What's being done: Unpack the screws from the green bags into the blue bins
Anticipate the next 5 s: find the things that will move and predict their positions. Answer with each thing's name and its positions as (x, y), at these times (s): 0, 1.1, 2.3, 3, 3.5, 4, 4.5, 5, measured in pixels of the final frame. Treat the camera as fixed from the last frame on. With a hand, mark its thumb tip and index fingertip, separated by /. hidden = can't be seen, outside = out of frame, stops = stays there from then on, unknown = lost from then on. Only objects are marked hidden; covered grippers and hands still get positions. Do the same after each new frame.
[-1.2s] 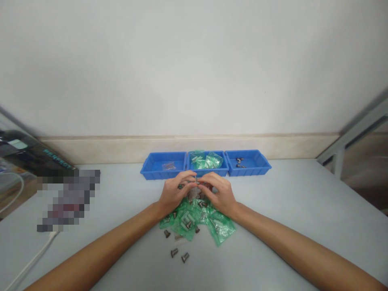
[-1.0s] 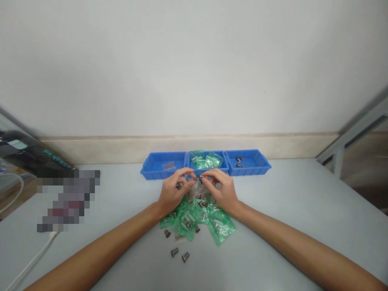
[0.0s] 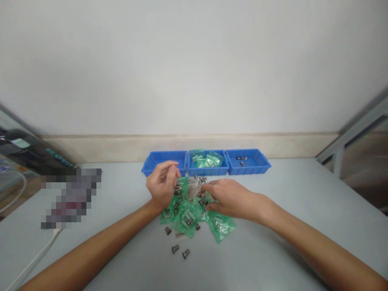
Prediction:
dark metal screw: (186, 254) hidden (191, 230) stops
green bag of screws: (221, 225) (212, 206) (217, 207) stops
green bag of screws: (187, 220) (192, 213) stops
left hand: (173, 165)/(176, 164) (197, 230)/(200, 191) (196, 239)/(201, 196) (185, 192)/(190, 183) (189, 171)/(194, 172) (189, 174)/(192, 175) (190, 170)/(193, 171) (196, 178)/(198, 176)
right hand: (205, 204)/(201, 196) (204, 216)/(201, 186) (205, 227)/(207, 227) (205, 218)/(207, 219) (202, 175)/(202, 177) (203, 179)/(199, 176) (203, 179)/(199, 178) (203, 178)/(201, 179)

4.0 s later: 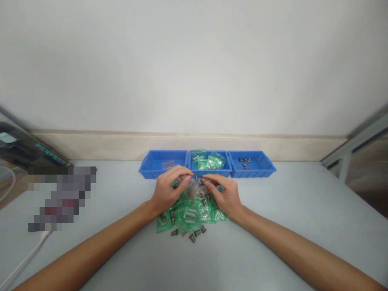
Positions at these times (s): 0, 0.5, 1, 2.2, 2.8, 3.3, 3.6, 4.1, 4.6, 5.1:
left hand: (190, 176)/(193, 177) (191, 172)/(194, 174) (198, 181)/(200, 178) (197, 180)/(200, 177) (197, 181)/(198, 177) (197, 181)/(199, 177) (200, 183)/(200, 181) (197, 181)/(198, 179) (195, 181)/(199, 178) (200, 183)/(199, 176)

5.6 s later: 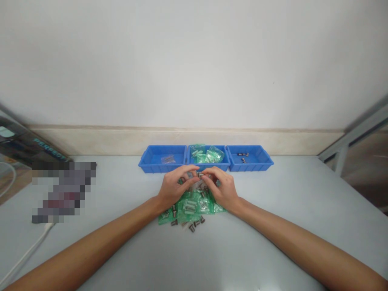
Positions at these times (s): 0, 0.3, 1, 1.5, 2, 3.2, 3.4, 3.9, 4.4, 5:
dark metal screw: (200, 175) (200, 175) (200, 174) (199, 174) (199, 175) (199, 176) (199, 177) (240, 142) hidden hidden
small green bag of screws: hidden hidden hidden hidden hidden hidden hidden (218, 182) (214, 181) (200, 170)
left hand: (199, 177)/(199, 169) (198, 177)/(199, 174) (197, 176)/(197, 174) (197, 174)/(197, 172) (196, 175)/(196, 172) (195, 175)/(197, 168) (196, 176)/(197, 168) (190, 171)/(193, 168) (186, 168)/(191, 167) (194, 173)/(192, 178)
right hand: (202, 176)/(199, 175) (203, 175)/(199, 177) (204, 175)/(201, 180) (204, 176)/(200, 175) (201, 178)/(198, 175) (201, 178)/(196, 175) (201, 179)/(197, 178) (234, 140)/(236, 146) (225, 187)/(222, 187) (201, 172)/(204, 177)

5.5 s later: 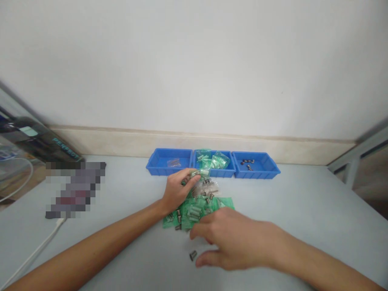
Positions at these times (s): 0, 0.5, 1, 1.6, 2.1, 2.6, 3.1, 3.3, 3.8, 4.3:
small green bag of screws: (200, 174) (195, 168) (204, 174) (205, 177) stops
left hand: (198, 174)/(198, 175) (193, 170)/(193, 172) (201, 177)/(198, 179) (203, 179)/(197, 189) (202, 178)/(195, 190) (202, 178)/(196, 191) (200, 176)/(199, 178) (201, 177)/(200, 181) (198, 175)/(198, 177) (206, 181)/(199, 183)
right hand: (198, 254)/(204, 239) (207, 200)/(205, 202) (208, 178)/(210, 181) (208, 178)/(213, 189) (209, 179)/(216, 191) (209, 179)/(212, 186) (211, 178)/(215, 187) (210, 178)/(215, 190) (212, 177)/(210, 175) (214, 177)/(212, 177)

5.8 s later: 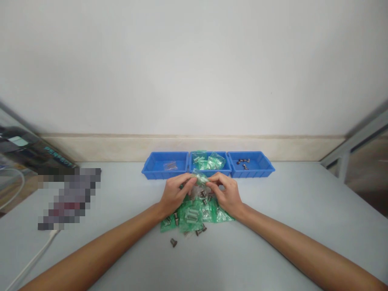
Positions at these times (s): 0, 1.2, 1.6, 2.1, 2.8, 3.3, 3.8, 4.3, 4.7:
dark metal screw: (173, 242) (173, 242) (173, 242) (173, 242) (173, 242) (173, 242) (187, 212) (196, 191) (202, 178)
small green bag of screws: (201, 179) (202, 181) (201, 182) (199, 177) (209, 163) stops
left hand: (196, 177)/(191, 192) (196, 179)/(197, 183) (196, 179)/(196, 180) (196, 179)/(192, 167) (191, 176)/(190, 166) (190, 175)/(189, 167) (189, 174)/(188, 167) (189, 174)/(189, 167) (191, 175)/(193, 173)
right hand: (207, 180)/(207, 183) (207, 181)/(206, 183) (206, 183)/(204, 185) (206, 174)/(203, 177) (220, 161)/(216, 161) (194, 214)/(196, 212) (170, 270)/(174, 268) (177, 248)/(184, 257) (205, 180)/(200, 176)

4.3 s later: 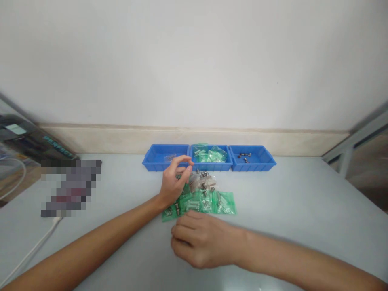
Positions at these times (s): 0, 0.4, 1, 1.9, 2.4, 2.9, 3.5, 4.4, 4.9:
dark metal screw: (197, 184) (203, 170) (203, 173) stops
left hand: (190, 167)/(190, 160) (192, 168)/(194, 166) (194, 169)/(196, 170) (198, 172)/(201, 172) (201, 177)/(203, 172) (201, 175)/(202, 172) (201, 176)/(201, 173) (201, 176)/(201, 173) (198, 172)/(200, 170)
right hand: (178, 238)/(184, 246) (206, 173)/(201, 169) (207, 173)/(200, 169) (205, 176)/(205, 177) (206, 174)/(203, 175) (208, 175)/(203, 174) (207, 174)/(204, 176) (207, 174)/(203, 176) (206, 175)/(204, 180)

